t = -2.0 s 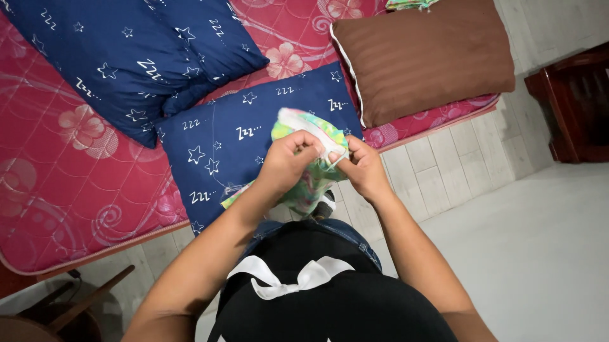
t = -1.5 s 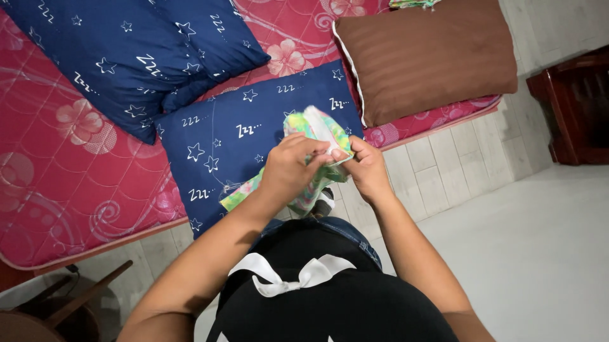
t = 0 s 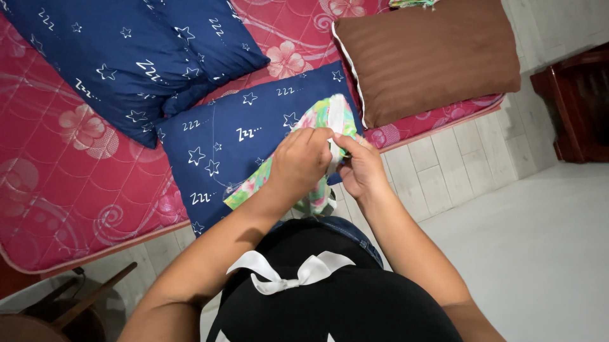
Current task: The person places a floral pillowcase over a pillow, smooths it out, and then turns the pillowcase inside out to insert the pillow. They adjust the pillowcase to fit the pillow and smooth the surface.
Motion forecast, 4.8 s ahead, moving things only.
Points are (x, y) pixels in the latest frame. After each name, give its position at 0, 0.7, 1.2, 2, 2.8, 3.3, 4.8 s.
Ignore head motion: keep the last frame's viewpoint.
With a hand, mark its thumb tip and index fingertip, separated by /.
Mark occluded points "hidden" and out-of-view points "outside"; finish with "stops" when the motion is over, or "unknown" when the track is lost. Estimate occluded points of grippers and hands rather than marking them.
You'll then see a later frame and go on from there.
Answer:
green floral pillowcase: (322, 157) (331, 164) (332, 162) (323, 168) (320, 163) (317, 178) (339, 163)
left hand: (325, 145)/(329, 135) (333, 158)/(336, 152) (330, 157)/(335, 149) (329, 153)/(329, 157) (309, 140)/(307, 123) (328, 160)/(327, 141) (312, 118)/(301, 94)
right hand: (340, 135)/(334, 130) (344, 130)/(340, 133) (349, 126)/(341, 130) (339, 136)/(332, 144) (342, 136)/(332, 142) (331, 167)/(332, 147) (382, 159)/(373, 138)

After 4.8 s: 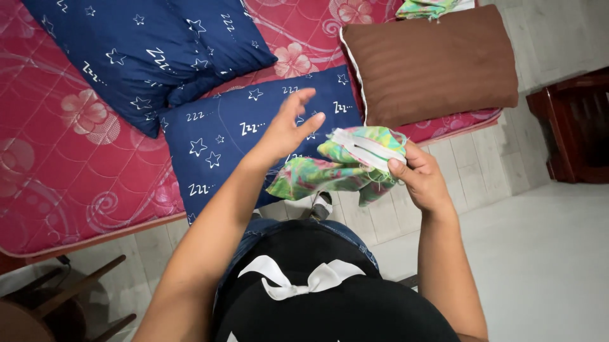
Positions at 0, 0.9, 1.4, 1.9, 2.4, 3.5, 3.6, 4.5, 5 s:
green floral pillowcase: (347, 164) (317, 160) (320, 163) (322, 158) (325, 166) (319, 154) (318, 154) (309, 143) (306, 147)
left hand: (322, 119)/(312, 96) (328, 139)/(327, 137) (336, 149)/(333, 143) (321, 134)/(311, 117) (329, 158)/(321, 158) (310, 130)/(310, 133) (299, 122)/(301, 125) (308, 134)/(304, 123) (298, 131)/(296, 120)
right hand: (390, 161)/(382, 141) (335, 153)/(337, 153) (336, 153)/(332, 146) (344, 155)/(339, 149) (338, 167)/(333, 162) (345, 134)/(338, 131) (337, 140)/(342, 133) (331, 128)/(326, 113) (323, 140)/(330, 131)

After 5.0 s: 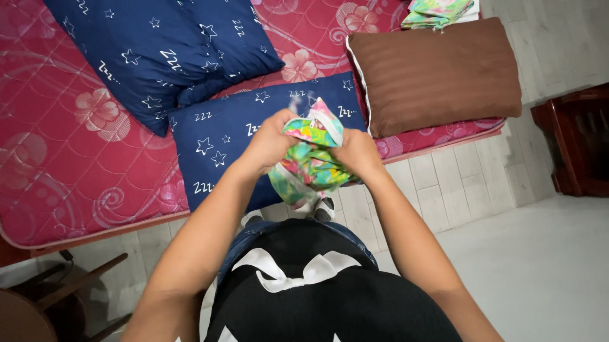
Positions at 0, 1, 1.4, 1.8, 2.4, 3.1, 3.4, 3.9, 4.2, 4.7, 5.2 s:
green floral pillowcase: (310, 154) (302, 156) (309, 154) (303, 150) (308, 159) (308, 164) (314, 165) (303, 134) (299, 136) (331, 159) (315, 143)
left hand: (303, 138)/(302, 128) (298, 148)/(291, 131) (311, 147)/(304, 132) (287, 131)/(286, 124) (301, 144)/(303, 138) (306, 146)/(318, 143) (316, 165)/(319, 133) (303, 124)/(297, 121) (342, 179)/(329, 179) (293, 186)/(305, 176) (298, 109)/(320, 122)
right hand: (327, 148)/(334, 139) (315, 146)/(310, 137) (327, 136)/(326, 120) (315, 154)/(322, 128) (316, 144)/(318, 132) (326, 150)/(309, 139) (332, 148)/(317, 137) (338, 126)/(334, 122) (323, 125)/(324, 115) (381, 135)/(365, 124) (345, 147)/(335, 127)

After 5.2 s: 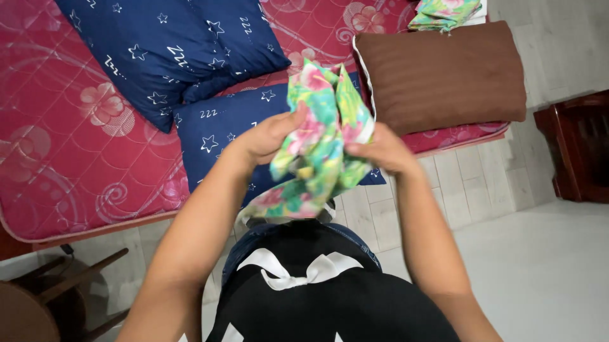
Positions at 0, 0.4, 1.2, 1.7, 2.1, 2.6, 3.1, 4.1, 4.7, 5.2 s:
green floral pillowcase: (319, 144) (324, 143) (323, 149) (318, 152) (317, 153) (318, 152) (316, 149) (311, 153) stops
left hand: (303, 110)/(324, 123) (299, 139)/(310, 124) (311, 164)/(317, 149) (305, 132)/(314, 134) (305, 134)/(315, 132) (321, 171)/(325, 160) (318, 169)/(309, 174) (307, 146)/(313, 144) (314, 183)/(315, 177) (307, 157)/(309, 153)
right hand: (348, 149)/(339, 129) (350, 139)/(348, 112) (349, 147)/(346, 122) (337, 154)/(333, 132) (336, 155)/(329, 138) (329, 151)/(325, 141) (336, 138)/(332, 128) (324, 154)/(320, 139) (320, 146)/(318, 134) (325, 159)/(319, 136)

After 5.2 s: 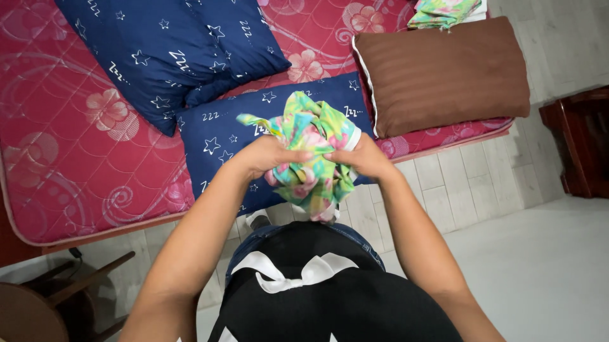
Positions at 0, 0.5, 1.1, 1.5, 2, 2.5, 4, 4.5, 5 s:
green floral pillowcase: (311, 152) (316, 162) (312, 154) (316, 152) (319, 147) (317, 155) (294, 149) (308, 130) (312, 156)
left hand: (309, 156)/(311, 152) (317, 197)/(314, 196) (307, 159)/(310, 162) (314, 167)/(313, 173) (317, 155)/(322, 148) (314, 155)/(323, 147) (224, 149)/(214, 139) (244, 134)/(236, 129) (267, 170)/(238, 138)
right hand: (327, 158)/(322, 135) (328, 158)/(324, 140) (329, 164)/(325, 150) (332, 153)/(329, 137) (334, 150)/(330, 134) (334, 155)/(330, 137) (366, 149)/(370, 134) (390, 142)/(393, 138) (372, 130)/(374, 123)

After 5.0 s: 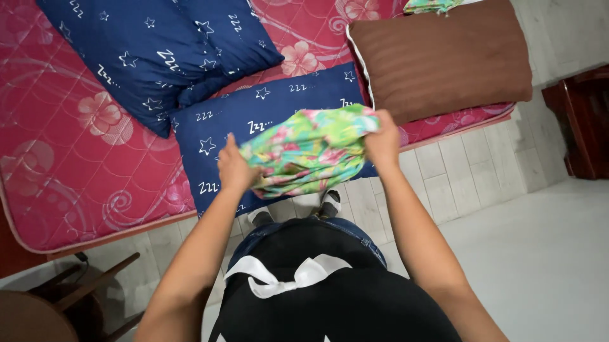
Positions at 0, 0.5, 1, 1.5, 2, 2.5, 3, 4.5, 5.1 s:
green floral pillowcase: (306, 152) (333, 158) (292, 140) (327, 151) (328, 153) (324, 145) (335, 154) (313, 155) (316, 157)
left hand: (261, 168)/(230, 135) (323, 146)/(324, 111) (253, 100)/(249, 89) (324, 158)/(315, 134) (322, 155)/(314, 126) (305, 137)/(295, 122) (321, 154)/(313, 136) (288, 130)/(282, 120) (295, 148)/(293, 134)
right hand: (367, 125)/(368, 117) (330, 156)/(345, 105) (343, 160)/(340, 147) (331, 161)/(322, 130) (335, 162)/(327, 151) (362, 138)/(370, 125) (344, 147)/(336, 135) (334, 163)/(324, 150) (342, 144)/(332, 135)

